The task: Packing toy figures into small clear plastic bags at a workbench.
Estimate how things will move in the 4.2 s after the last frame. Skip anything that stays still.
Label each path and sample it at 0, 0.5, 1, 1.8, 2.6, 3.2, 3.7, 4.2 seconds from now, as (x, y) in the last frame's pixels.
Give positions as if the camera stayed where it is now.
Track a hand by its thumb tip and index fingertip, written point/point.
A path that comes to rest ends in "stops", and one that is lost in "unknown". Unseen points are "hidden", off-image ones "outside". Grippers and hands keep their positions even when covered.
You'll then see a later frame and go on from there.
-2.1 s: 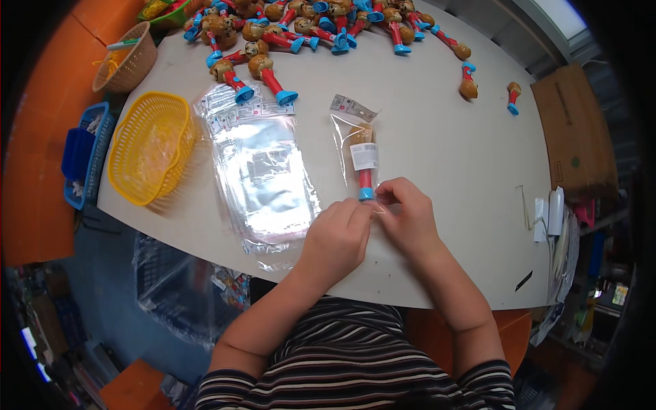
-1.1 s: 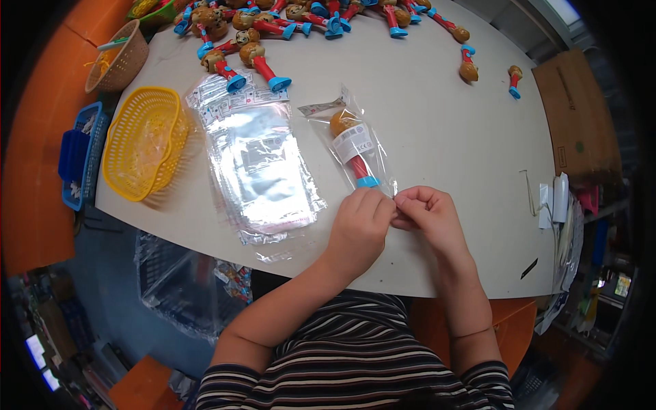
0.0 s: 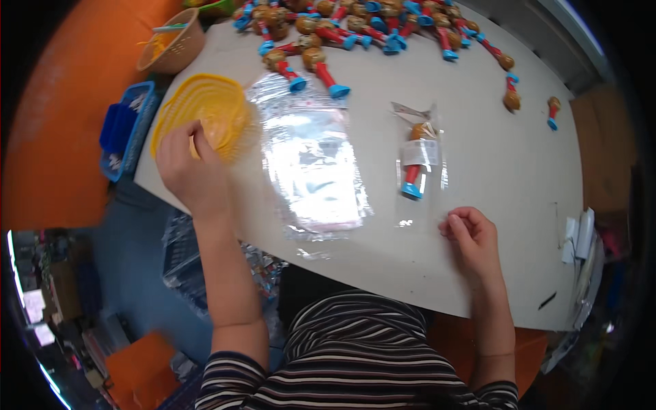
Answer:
toy figure in clear plastic bag: (418, 161) (422, 164) (423, 168) (435, 187) (431, 191) (416, 188) (414, 186) (391, 223)
left hand: (205, 132)/(199, 126) (411, 240)/(424, 206) (407, 222)/(407, 214) (433, 209)/(399, 174) (418, 153)/(421, 147) (381, 141)/(392, 146) (345, 138)/(411, 133) (344, 198)/(366, 183)
right hand: (453, 217)/(449, 217) (445, 217)/(443, 209) (453, 218)/(450, 212) (456, 222)/(463, 231) (446, 229)/(452, 205) (433, 227)/(448, 204) (426, 225)/(424, 213) (395, 266)/(410, 251)

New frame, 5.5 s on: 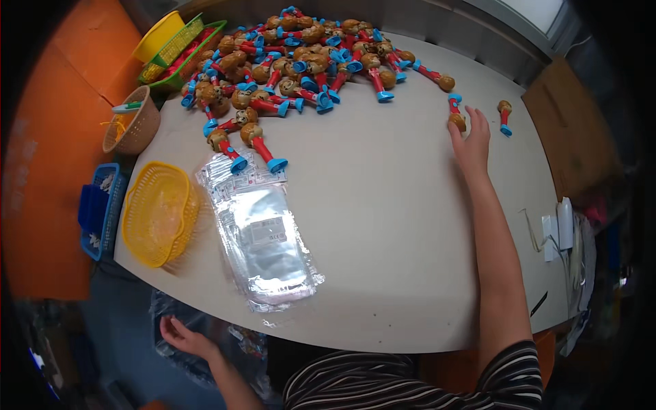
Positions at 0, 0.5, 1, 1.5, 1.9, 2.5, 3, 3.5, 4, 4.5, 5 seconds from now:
red and blue toy figure: hidden hidden hidden hidden hidden hidden hidden hidden (404, 200) (396, 267) (402, 276)
clear plastic bag with label: (269, 238) (286, 229) (295, 222) (299, 219) (310, 224) (314, 231) (336, 253) (334, 249) (315, 229) (316, 216) (310, 218)
pile of red and blue toy figures: (297, 61) (297, 61) (297, 61) (297, 61) (297, 61) (297, 61) (265, 70) (277, 77) (310, 89) stops
left hand: (170, 322)/(164, 317) (299, 254)/(292, 251) (315, 258)/(307, 249) (323, 261)/(319, 246) (326, 261)/(323, 248) (327, 269)/(329, 263) (337, 283)/(334, 274) (336, 282)/(335, 275) (322, 273)/(322, 266) (335, 269)/(332, 267) (338, 268)/(337, 264)
right hand: (455, 121)/(467, 108) (360, 224)/(353, 236) (328, 230)/(332, 228) (332, 236)/(335, 236) (330, 240)/(342, 237) (314, 149)/(325, 122) (273, 38)/(286, 14) (323, 87)/(324, 74) (395, 154)/(388, 172) (415, 272)/(417, 269) (405, 294)/(411, 286)

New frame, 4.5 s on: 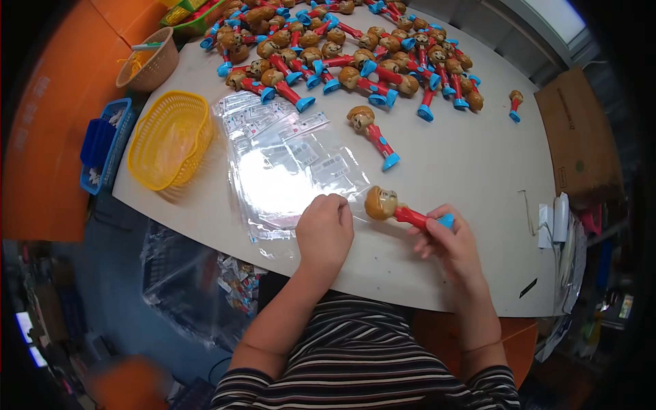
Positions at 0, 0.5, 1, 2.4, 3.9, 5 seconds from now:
red and blue toy figure: (406, 213) (409, 225) (389, 223) (361, 223) (311, 210) (326, 200)
clear plastic bag with label: (328, 166) (323, 170) (348, 173) (326, 196) (305, 199) (322, 192)
left hand: (345, 210)/(343, 207) (348, 210)/(347, 206) (360, 211)/(357, 205) (367, 246)/(366, 240) (352, 264)/(354, 254) (227, 191)/(224, 184)
right hand: (424, 220)/(426, 219) (411, 243)/(416, 237) (405, 229)/(394, 229) (373, 258)/(379, 232) (361, 243)/(351, 250) (371, 247)/(366, 247)

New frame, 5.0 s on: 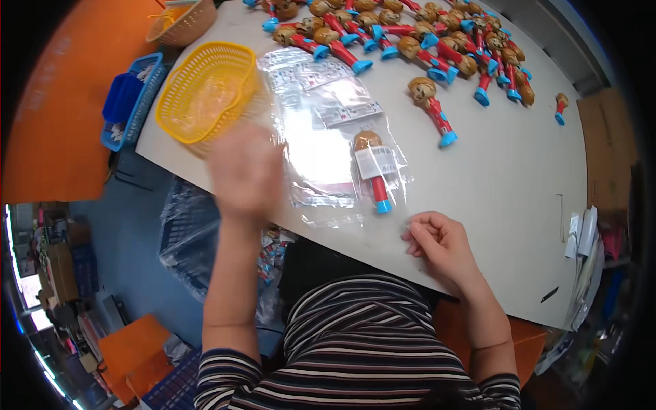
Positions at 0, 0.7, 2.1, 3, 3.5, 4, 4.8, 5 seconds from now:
red and blue toy figure: (375, 171) (381, 178) (380, 188) (218, 253) hidden hidden hidden hidden
clear plastic bag with label: (372, 162) (379, 170) (376, 179) (220, 250) hidden hidden hidden hidden
red and blue toy figure: (433, 109) (433, 109) (433, 109) (433, 109) (433, 109) (433, 109) (436, 189) (429, 196)
clear plastic bag with label: hidden hidden hidden (354, 132) (361, 139) (372, 146) (359, 141) (354, 137)
left hand: (273, 148)/(273, 139) (361, 242)/(364, 233) (366, 222)/(343, 186) (208, 273)/(208, 270) (288, 217)/(281, 209) (384, 195)/(385, 184) (391, 175)/(388, 168) (392, 174)/(391, 167)
right hand: (417, 226)/(411, 226) (411, 235)/(413, 229) (410, 224)/(407, 221) (418, 184)/(427, 170) (402, 175)/(414, 176) (403, 182)/(426, 190) (450, 214)/(450, 203) (443, 219)/(450, 203)

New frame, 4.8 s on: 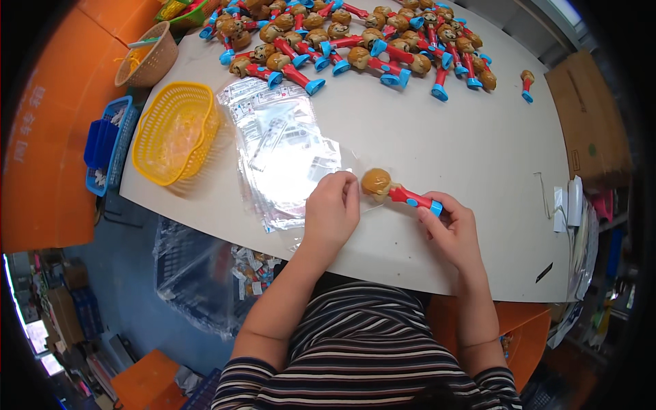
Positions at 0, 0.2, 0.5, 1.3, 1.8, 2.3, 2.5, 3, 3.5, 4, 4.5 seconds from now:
red and blue toy figure: (400, 194) (393, 202) (397, 194) (381, 199) (373, 207) (364, 196) (359, 187) (366, 177) (375, 171) (376, 173) (382, 176)
clear plastic bag with label: (320, 159) (314, 157) (329, 166) (347, 157) (329, 170) (338, 169) (342, 168) (355, 168) (369, 164) (370, 165) (376, 167)
left hand: (356, 187)/(352, 180) (356, 186)/(354, 179) (364, 185)/(364, 178) (395, 195)/(395, 190) (379, 210)/(377, 205) (384, 221)/(384, 215) (384, 225)/(383, 217) (387, 231)/(389, 223) (359, 226)/(359, 222) (379, 217)/(374, 207) (385, 218)/(381, 217)
right hand: (420, 215)/(419, 204) (413, 221)/(418, 205) (409, 218)/(410, 205) (391, 224)/(397, 204) (396, 233)/(398, 211) (391, 229)/(399, 200) (385, 230)/(393, 194) (394, 217)/(395, 197) (400, 214)/(404, 207) (408, 216)/(408, 209) (404, 230)/(412, 219)

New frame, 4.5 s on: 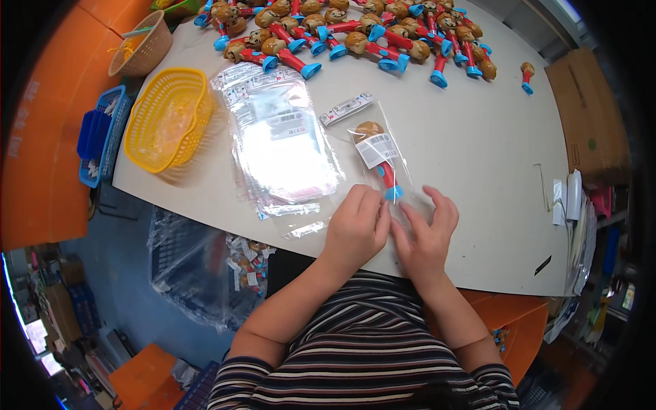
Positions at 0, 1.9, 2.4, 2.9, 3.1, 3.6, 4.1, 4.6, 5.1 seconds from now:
red and blue toy figure: (380, 161) (381, 181) (389, 183) (394, 184) (394, 184) (401, 180) (399, 183) (403, 172) (401, 176)
clear plastic bag with label: (374, 152) (381, 178) (388, 180) (394, 181) (394, 181) (401, 176) stops
left hand: (383, 205)/(379, 203) (401, 247)/(403, 238) (401, 245)/(401, 242) (411, 251)/(413, 244) (410, 249)/(412, 243) (385, 255)/(382, 253) (422, 251)/(423, 243) (235, 219)/(238, 219) (189, 113)/(181, 114)
right hand: (402, 217)/(411, 206) (412, 227)/(411, 223) (414, 234)/(417, 230) (420, 234)/(427, 233) (420, 234)/(427, 234) (442, 221)/(454, 226) (430, 232)/(441, 234) (443, 220)/(458, 232) (433, 223)/(447, 234)

